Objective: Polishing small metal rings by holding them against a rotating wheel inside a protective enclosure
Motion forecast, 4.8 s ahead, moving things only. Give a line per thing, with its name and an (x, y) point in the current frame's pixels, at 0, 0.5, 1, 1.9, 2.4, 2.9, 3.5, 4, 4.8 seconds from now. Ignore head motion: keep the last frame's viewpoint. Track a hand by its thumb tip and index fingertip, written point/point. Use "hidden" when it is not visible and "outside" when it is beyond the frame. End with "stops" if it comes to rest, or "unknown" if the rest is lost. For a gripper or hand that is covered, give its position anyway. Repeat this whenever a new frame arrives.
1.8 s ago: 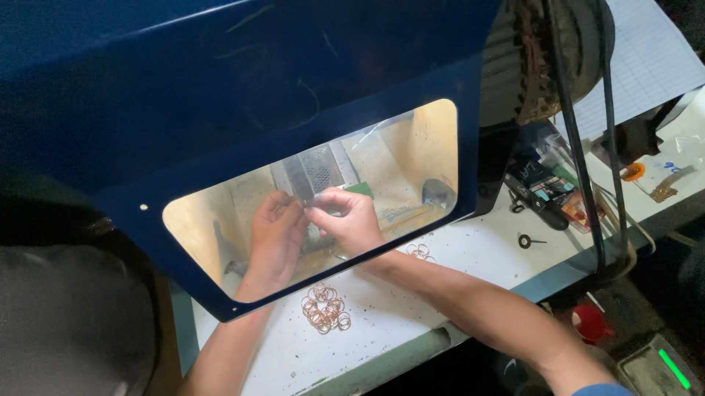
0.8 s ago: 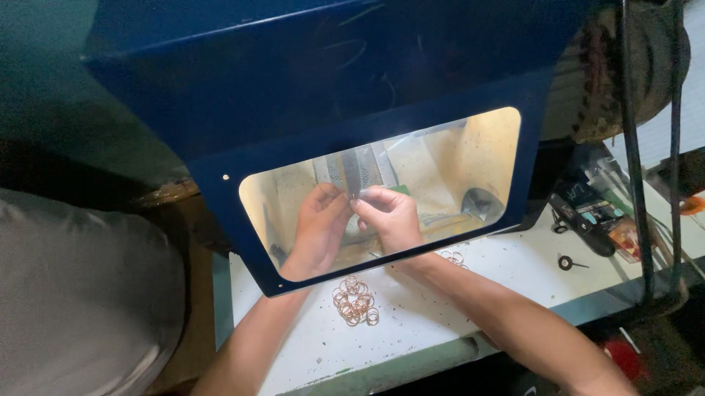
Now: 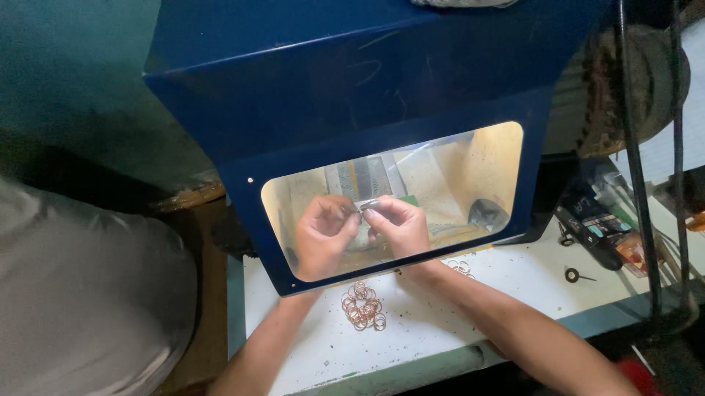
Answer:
left hand: (360, 217)/(339, 219) (358, 205)/(343, 205) (349, 206)/(335, 200) (360, 201)/(350, 203) (359, 214)/(345, 198) (361, 206)/(355, 201) (353, 204)/(349, 201) (367, 218)/(361, 214) (363, 202)/(367, 205)

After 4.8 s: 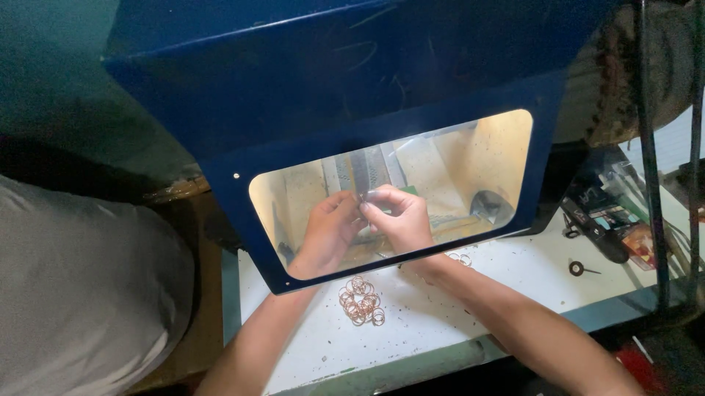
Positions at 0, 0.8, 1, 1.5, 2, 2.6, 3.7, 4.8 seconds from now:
left hand: (360, 194)/(365, 197) (360, 194)/(365, 195) (362, 194)/(367, 195) (362, 195)/(365, 196) (360, 206)/(354, 201) (362, 214)/(348, 204) (320, 195)/(331, 193) (315, 189)/(332, 192)
right hand: (360, 205)/(360, 200) (358, 198)/(359, 193) (358, 202)/(359, 195) (359, 199)/(361, 194) (362, 199)/(364, 196) (368, 208)/(368, 202) (421, 246)/(412, 254) (339, 291)/(341, 288)

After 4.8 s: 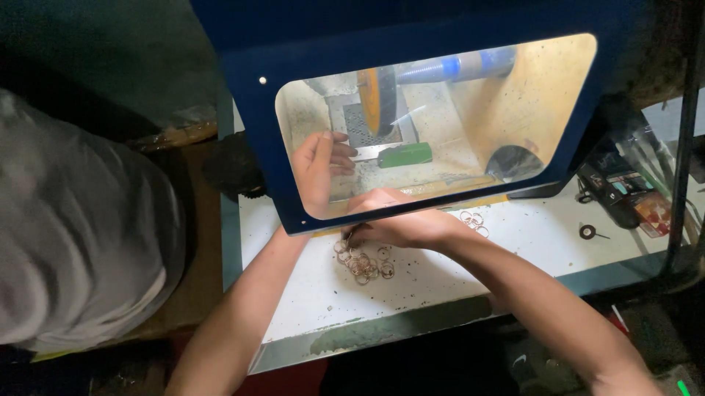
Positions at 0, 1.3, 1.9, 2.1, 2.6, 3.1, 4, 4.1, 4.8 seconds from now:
small metal ring: hidden (361, 228) (378, 139) stops
left hand: (327, 133)/(344, 139) (331, 133)/(351, 141) (378, 146)/(369, 136) (376, 140)/(362, 131) (374, 138)/(361, 125) (379, 145)/(362, 132) (374, 136)/(357, 125) (377, 136)/(359, 124) (377, 149)/(365, 135)
right hand: (349, 241)/(350, 238) (367, 224)/(353, 218) (375, 139)/(384, 138) (377, 137)/(386, 136) (376, 140)/(385, 139) (377, 141)/(395, 148) (379, 140)/(376, 140) (380, 139)/(378, 139) (376, 145)/(372, 150)

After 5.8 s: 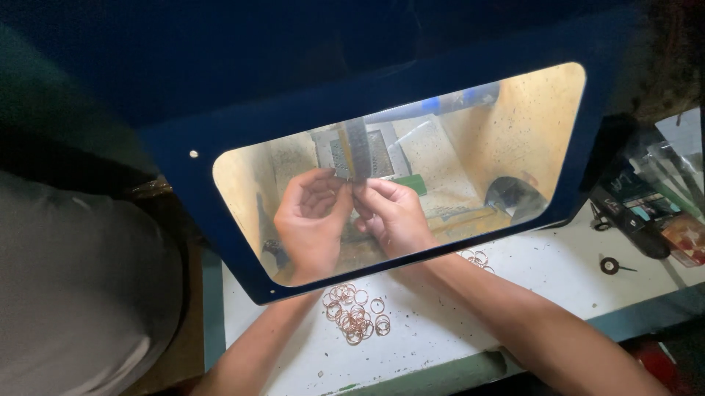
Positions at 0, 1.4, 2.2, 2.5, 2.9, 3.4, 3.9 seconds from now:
small metal ring: (352, 185) (355, 188) (362, 186) (357, 191) (361, 191) (354, 190) (360, 201)
left hand: (349, 186)/(331, 172) (350, 184)/(344, 178) (357, 186)/(351, 185) (352, 191)/(340, 177) (361, 197)/(348, 193) (353, 190)/(335, 175) (362, 209)/(344, 186)
right hand: (354, 186)/(348, 186) (352, 188)/(347, 184) (366, 186)/(360, 185) (358, 195)/(356, 192) (367, 194)/(363, 192) (356, 193)/(355, 187) (363, 206)/(359, 199)

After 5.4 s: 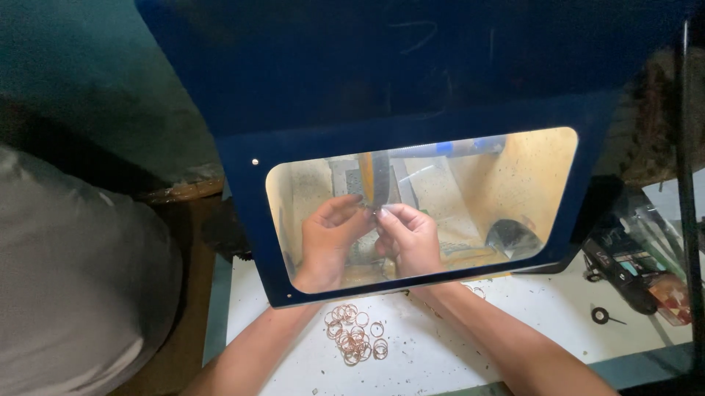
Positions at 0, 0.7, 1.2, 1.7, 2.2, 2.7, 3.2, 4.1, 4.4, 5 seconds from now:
left hand: (372, 213)/(360, 199) (371, 212)/(362, 208) (375, 218)/(363, 207) (366, 214)/(354, 198) (373, 226)/(359, 216) (364, 220)/(358, 213) (373, 224)/(366, 213) (362, 202)/(357, 195) (364, 211)/(358, 204) (367, 205)/(361, 203)
right hand: (379, 212)/(375, 213) (376, 214)/(372, 214) (376, 220)/(376, 217) (368, 214)/(367, 216) (378, 222)/(374, 218) (370, 222)/(373, 219) (373, 220)/(375, 218) (365, 208)/(364, 207) (367, 220)/(369, 218) (367, 211)/(370, 214)

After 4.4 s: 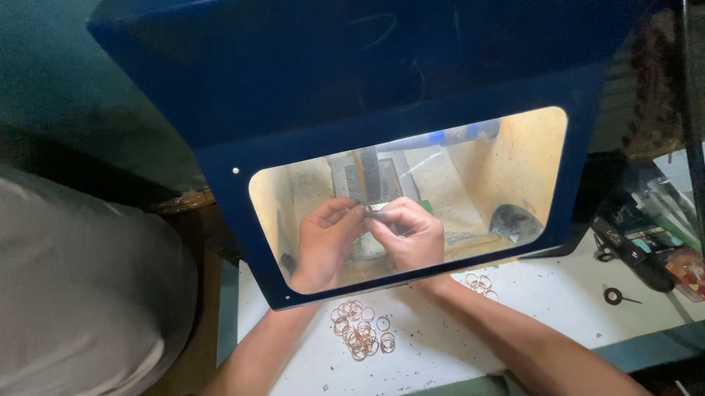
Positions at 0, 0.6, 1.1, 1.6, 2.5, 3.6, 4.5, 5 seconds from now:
left hand: (363, 209)/(357, 202) (365, 203)/(360, 201) (360, 206)/(352, 199) (369, 218)/(355, 210) (361, 205)/(346, 198) (367, 206)/(354, 204) (363, 211)/(347, 206) (373, 225)/(356, 211)
right hand: (365, 218)/(368, 216) (366, 209)/(369, 212) (364, 209)/(370, 217) (373, 216)/(374, 212) (367, 208)/(369, 211) (369, 211)/(373, 212) (369, 213)/(369, 216) (381, 215)/(379, 215)

